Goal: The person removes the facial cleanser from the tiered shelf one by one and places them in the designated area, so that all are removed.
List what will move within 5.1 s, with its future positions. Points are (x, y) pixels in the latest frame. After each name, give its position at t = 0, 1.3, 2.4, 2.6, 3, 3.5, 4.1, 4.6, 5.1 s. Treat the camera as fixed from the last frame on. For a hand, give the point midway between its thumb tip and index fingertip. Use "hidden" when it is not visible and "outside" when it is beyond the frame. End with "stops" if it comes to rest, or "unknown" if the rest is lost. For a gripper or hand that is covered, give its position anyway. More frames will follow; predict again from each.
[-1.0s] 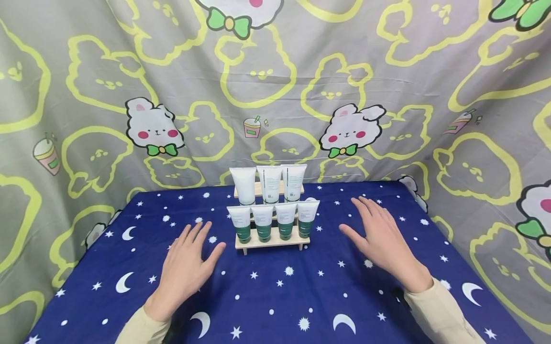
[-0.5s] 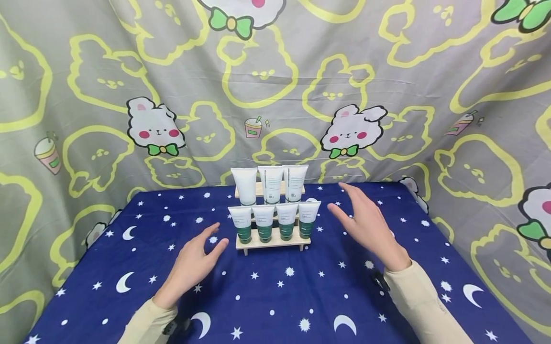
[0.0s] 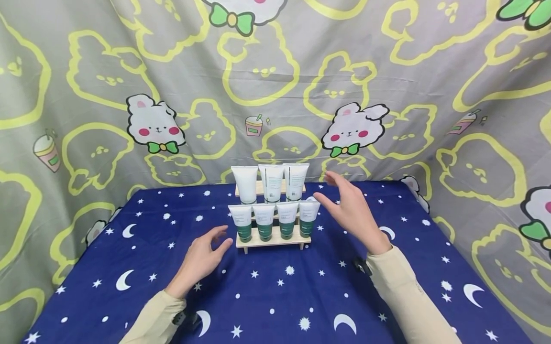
white cleanser tube with green cap: (294, 185) (295, 186) (295, 186) (296, 185) (301, 184) (311, 183) (323, 187) (329, 197) (330, 202)
left hand: (228, 235) (239, 239) stops
right hand: (321, 184) (300, 179) (301, 180) (302, 180) (307, 177) (318, 176) (331, 179) (339, 187) (342, 189)

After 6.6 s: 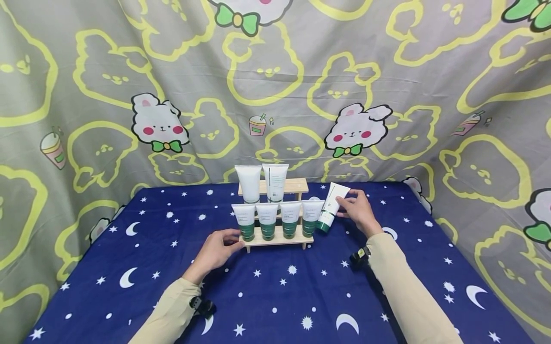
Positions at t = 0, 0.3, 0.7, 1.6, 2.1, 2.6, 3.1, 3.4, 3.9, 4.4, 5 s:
right hand: (345, 195) (345, 196) (345, 199) (346, 203) (347, 192) (334, 180) (317, 170) (307, 169) (292, 170) (283, 174) (282, 179)

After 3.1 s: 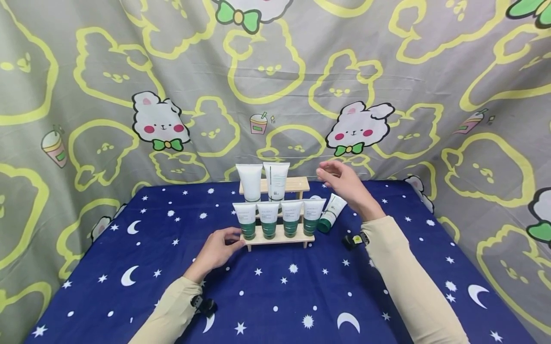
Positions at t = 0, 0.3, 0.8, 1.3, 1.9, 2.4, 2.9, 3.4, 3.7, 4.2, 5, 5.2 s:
white cleanser tube with green cap: (276, 185) (276, 185) (276, 185) (276, 185) (277, 185) (283, 179) (297, 173) (313, 173) (323, 172) (341, 180) (350, 197) (351, 202)
right hand: (319, 169) (308, 167) (293, 169) (284, 172) (283, 177) (289, 168) (306, 160) (324, 160) (334, 161) (350, 165) (367, 177) (369, 180)

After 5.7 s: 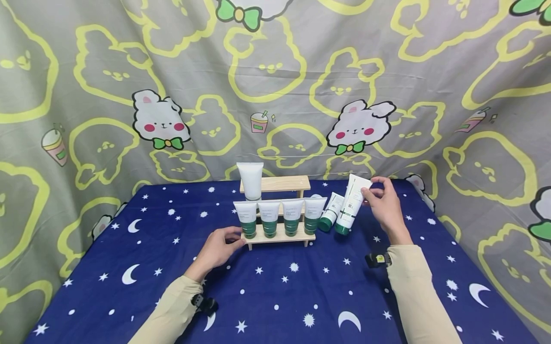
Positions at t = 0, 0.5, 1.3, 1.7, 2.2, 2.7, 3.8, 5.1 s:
white cleanser tube with green cap: (352, 204) (351, 209) (344, 219) (344, 221) (339, 217) (335, 215) stops
right hand: (370, 185) (369, 193) (359, 207) (354, 213) (348, 213) (343, 211) (340, 183) (286, 173)

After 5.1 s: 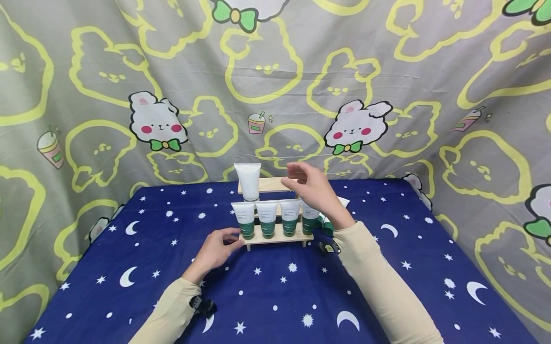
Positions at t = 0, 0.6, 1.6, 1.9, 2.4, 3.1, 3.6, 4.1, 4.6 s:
plain white cleanser tube with green cap: (249, 185) (249, 185) (249, 186) (250, 185) (260, 183) (279, 179) (292, 175) (310, 172) (330, 173)
right hand: (284, 173) (263, 174) (252, 180) (255, 180) (263, 174) (283, 169) (299, 164) (318, 162) (340, 163)

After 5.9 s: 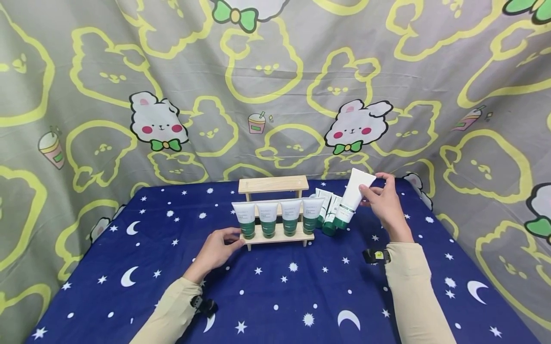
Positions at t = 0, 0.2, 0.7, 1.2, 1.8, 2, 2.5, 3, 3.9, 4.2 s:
plain white cleanser tube with green cap: (353, 198) (354, 200) (355, 206) (354, 211) (350, 217) (348, 219) stops
right hand: (372, 180) (373, 182) (373, 191) (373, 196) (367, 205) (365, 207) (360, 212) (360, 207) (343, 195) (334, 198)

